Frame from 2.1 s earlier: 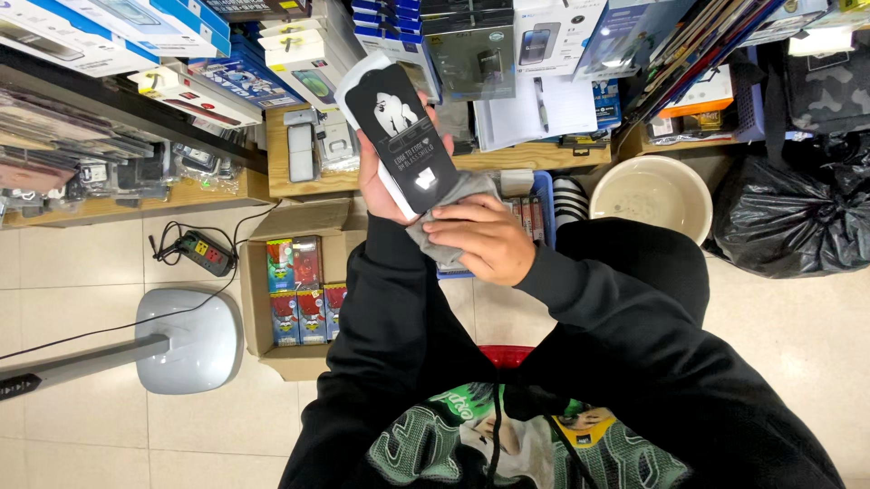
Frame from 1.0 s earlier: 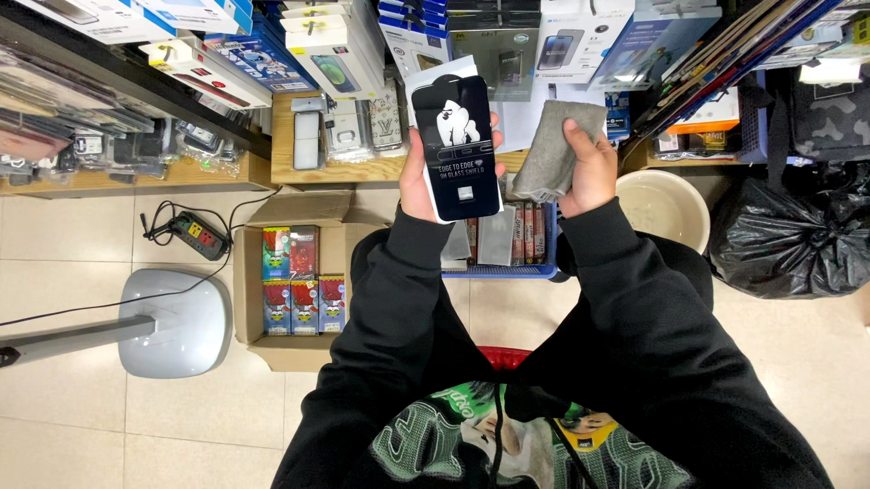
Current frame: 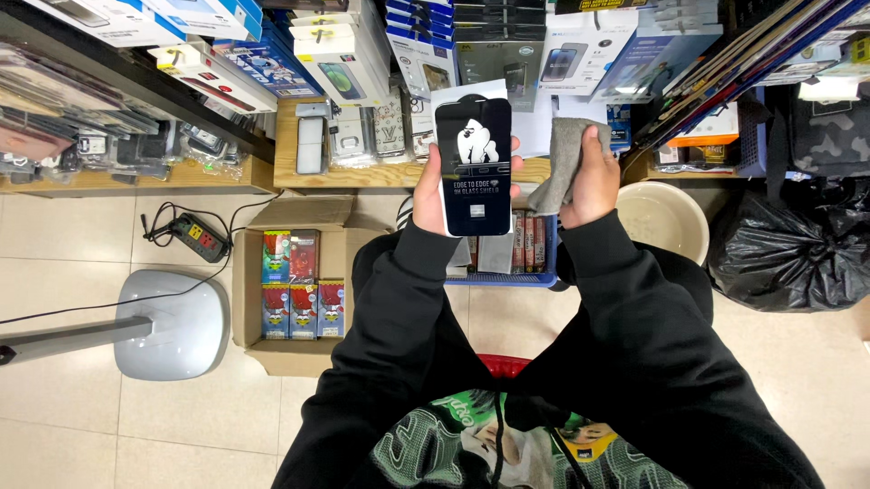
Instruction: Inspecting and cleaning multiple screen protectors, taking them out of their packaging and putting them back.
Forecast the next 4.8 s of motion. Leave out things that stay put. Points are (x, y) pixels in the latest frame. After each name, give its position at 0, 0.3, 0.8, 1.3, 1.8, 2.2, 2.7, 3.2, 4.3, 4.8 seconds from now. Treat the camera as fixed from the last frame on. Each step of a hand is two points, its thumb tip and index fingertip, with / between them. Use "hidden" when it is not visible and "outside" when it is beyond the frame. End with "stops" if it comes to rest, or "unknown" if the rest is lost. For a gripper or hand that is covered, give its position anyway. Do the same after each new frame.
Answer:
grey cleaning cloth: (565, 163) (561, 161) (558, 172) (555, 228) (547, 223) (554, 222) (571, 220) (636, 214) stops
black screen protector with gorilla print: (474, 166) (470, 160) (468, 155) (461, 151) (457, 153) (469, 159) (516, 198) (533, 214) (638, 130) (638, 132)
white translucent sleeve: (472, 156) (468, 152) (464, 147) (457, 143) (453, 145) (467, 151) (514, 182) (527, 209) (519, 188) (523, 202)
left hand: (437, 140)/(500, 131) (434, 135)/(494, 125) (426, 135)/(488, 120) (422, 136)/(482, 117) (417, 135)/(475, 119) (431, 140)/(495, 133) (491, 153)/(537, 158) (505, 170)/(560, 193) (512, 185)/(498, 193) (518, 198)/(496, 205)
right hand: (594, 119)/(578, 131) (597, 124)/(583, 131) (596, 157)/(590, 163) (573, 229)/(578, 233) (561, 228)/(567, 235) (524, 179)/(522, 183) (590, 130)/(552, 102) (585, 214)/(518, 144) (737, 85)/(651, 51) (735, 80)/(657, 53)

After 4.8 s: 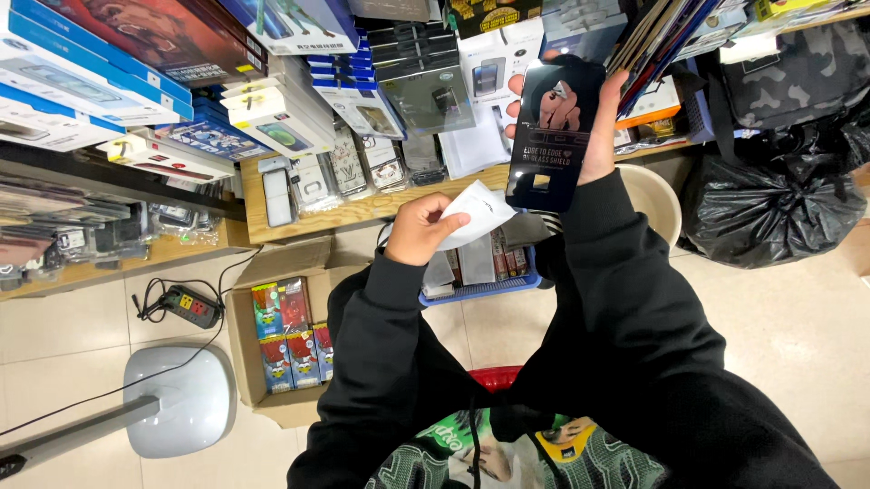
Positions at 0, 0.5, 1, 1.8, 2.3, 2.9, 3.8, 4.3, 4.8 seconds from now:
black screen protector with gorilla print: (552, 134) (537, 124) (502, 144) hidden hidden hidden hidden hidden hidden
white translucent sleeve: (473, 215) (492, 233) (491, 231) (461, 213) (454, 206) (443, 158) (435, 156) (441, 157) (450, 162)
left hand: (467, 212)/(448, 223) (490, 217)/(477, 230) (466, 198)/(485, 190) (436, 175)/(451, 183) (430, 173)/(445, 181) (423, 166)/(401, 156) (400, 160)/(391, 158) (390, 165)/(381, 150) (439, 171)/(406, 173)
right hand: (622, 72)/(550, 59) (597, 69)/(531, 56) (552, 90)/(501, 66) (473, 160)/(454, 146) (455, 184)/(453, 152) (466, 156)/(486, 150) (482, 144)/(482, 147) (461, 163)/(463, 150) (454, 169)/(502, 143)

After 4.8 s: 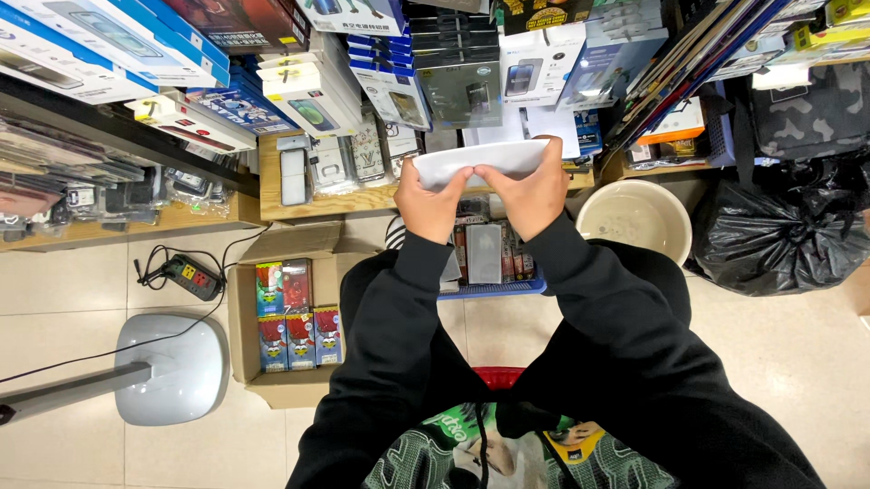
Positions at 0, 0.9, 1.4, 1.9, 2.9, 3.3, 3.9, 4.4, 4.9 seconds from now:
white translucent sleeve: (480, 162) (466, 154) (459, 159) (434, 148) (476, 170) (480, 158) (486, 252) stops
left hand: (468, 170)/(435, 168) (434, 156)/(422, 153) (406, 152)/(410, 142) (424, 157)/(428, 139) (463, 179)/(463, 163) (446, 167)/(440, 148) (402, 163)/(393, 152) (406, 167)/(403, 158) (409, 169)/(407, 160)
right hand: (483, 169)/(534, 148) (505, 153)/(513, 144) (511, 150)/(500, 156) (478, 202)/(458, 180) (490, 170)/(494, 181) (499, 165)/(497, 169) (496, 251)/(504, 255) (496, 256)/(498, 259) (494, 258)/(495, 254)

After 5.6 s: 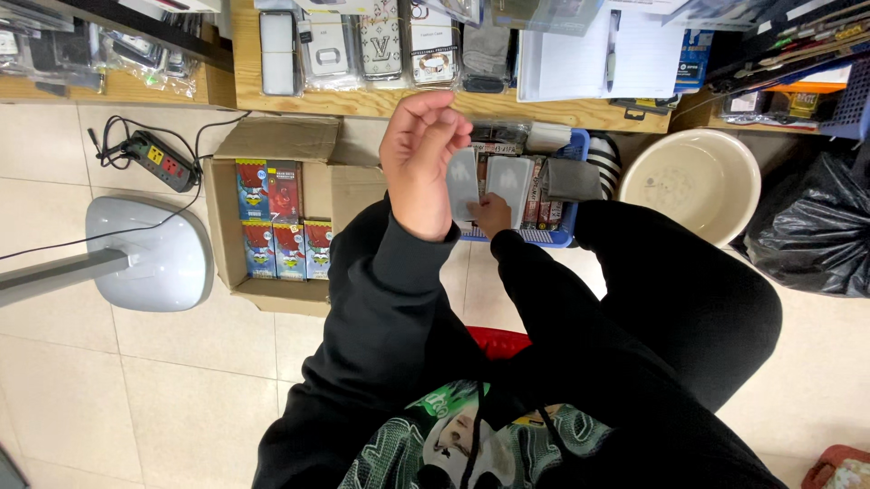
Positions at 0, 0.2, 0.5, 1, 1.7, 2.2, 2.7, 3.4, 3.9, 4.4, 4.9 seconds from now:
black screen protector with gorilla print: hidden hidden hidden hidden (527, 149) (578, 217) (617, 250) (779, 153) (622, 212) (585, 262) (554, 232)
white translucent sleeve: (462, 183) (464, 184) (466, 138) (510, 147) (520, 159) (556, 244) (581, 276) (602, 307) (596, 285) (583, 274) (551, 231)
left hand: (450, 114)/(448, 99) (446, 101)/(446, 87) (423, 88)/(401, 58) (452, 110)/(552, 51) (503, 125)/(585, 114) (551, 179)/(622, 187) (565, 194)/(659, 248) (608, 290)/(674, 275) (581, 214)/(671, 243) (561, 197)/(656, 235) (515, 164)/(602, 170)
right hand: (470, 204)/(479, 204) (475, 205)/(481, 207) (485, 162)/(486, 166) (549, 189)/(535, 183) (524, 206)/(516, 204) (655, 163)/(611, 135) (729, 236)/(634, 155) outside (759, 129)/(662, 81) (669, 172)/(592, 140) (618, 231)/(627, 143)

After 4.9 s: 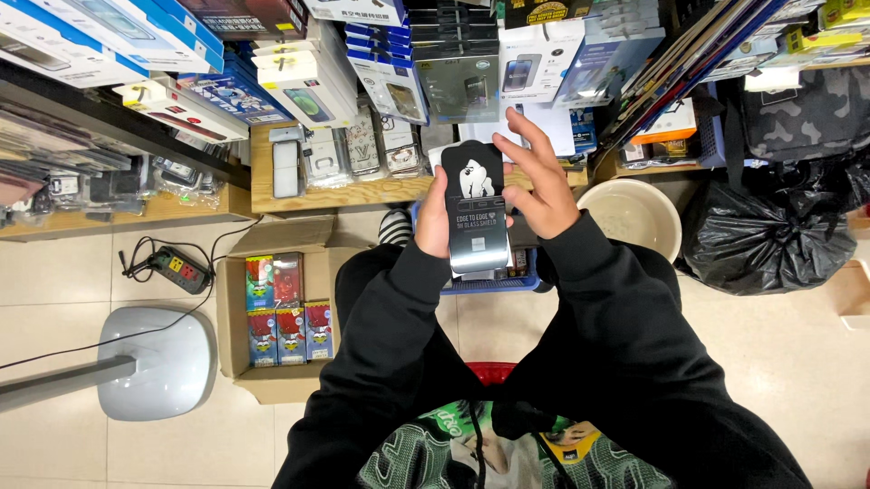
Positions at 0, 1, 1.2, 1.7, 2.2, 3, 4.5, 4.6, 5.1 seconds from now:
black screen protector with gorilla print: (476, 206) (422, 173) (448, 191) (479, 210) (437, 182) (485, 211) (437, 181) (428, 175) (411, 168)
white translucent sleeve: (477, 212) (421, 169) (449, 183) (472, 204) (439, 175) (480, 206) (446, 170) (438, 165) (422, 157)
left hand: (438, 162)/(495, 161) (373, 137)/(438, 121) (401, 145)/(472, 138) (452, 170)/(499, 169) (395, 141)/(434, 116) (462, 176)/(468, 164) (400, 141)/(452, 134) (388, 136)/(441, 128) (366, 139)/(411, 110)
right hand: (505, 185)/(496, 135) (448, 285)/(419, 244) (462, 263)/(432, 219) (508, 202)/(501, 138) (445, 279)/(415, 236) (484, 221)/(473, 156) (488, 250)/(460, 184) (485, 256)/(455, 192) (484, 257)/(451, 208)

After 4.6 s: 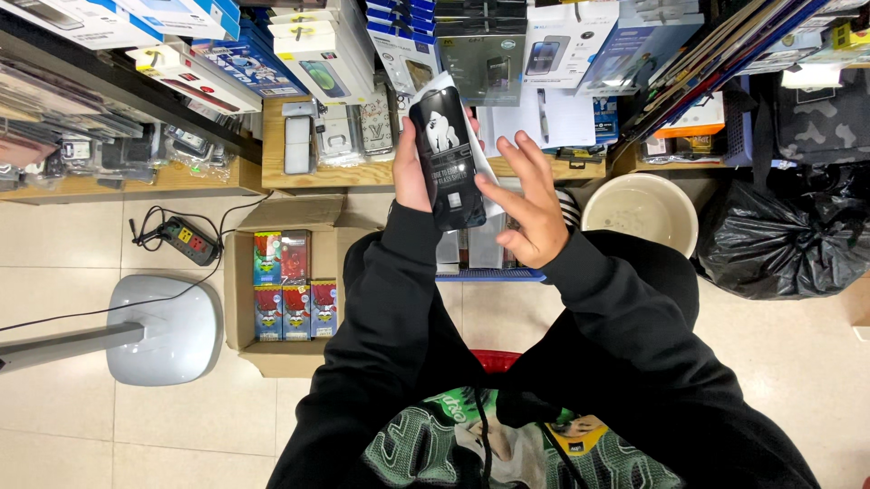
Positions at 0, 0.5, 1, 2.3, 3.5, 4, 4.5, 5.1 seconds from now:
black screen protector with gorilla print: (447, 159) (430, 150) (426, 152) (435, 157) (492, 192) (483, 189) (512, 185) (506, 185)
white translucent sleeve: (458, 148) (442, 139) (437, 150) (448, 155) (475, 185) (465, 180) (496, 189) (494, 166)
left hand: (409, 115)/(464, 110) (386, 117)/(434, 89) (375, 122)/(388, 89) (381, 126)/(402, 101) (488, 149)/(487, 111) (461, 133)/(453, 108) (529, 200)/(497, 116) (528, 204)/(478, 110)
right hand: (503, 245)/(476, 178) (502, 247)/(470, 194) (493, 249)/(467, 199) (470, 256)/(451, 208) (518, 209)/(499, 153) (496, 221)/(468, 186) (549, 183)/(510, 143) (538, 181)/(514, 131)

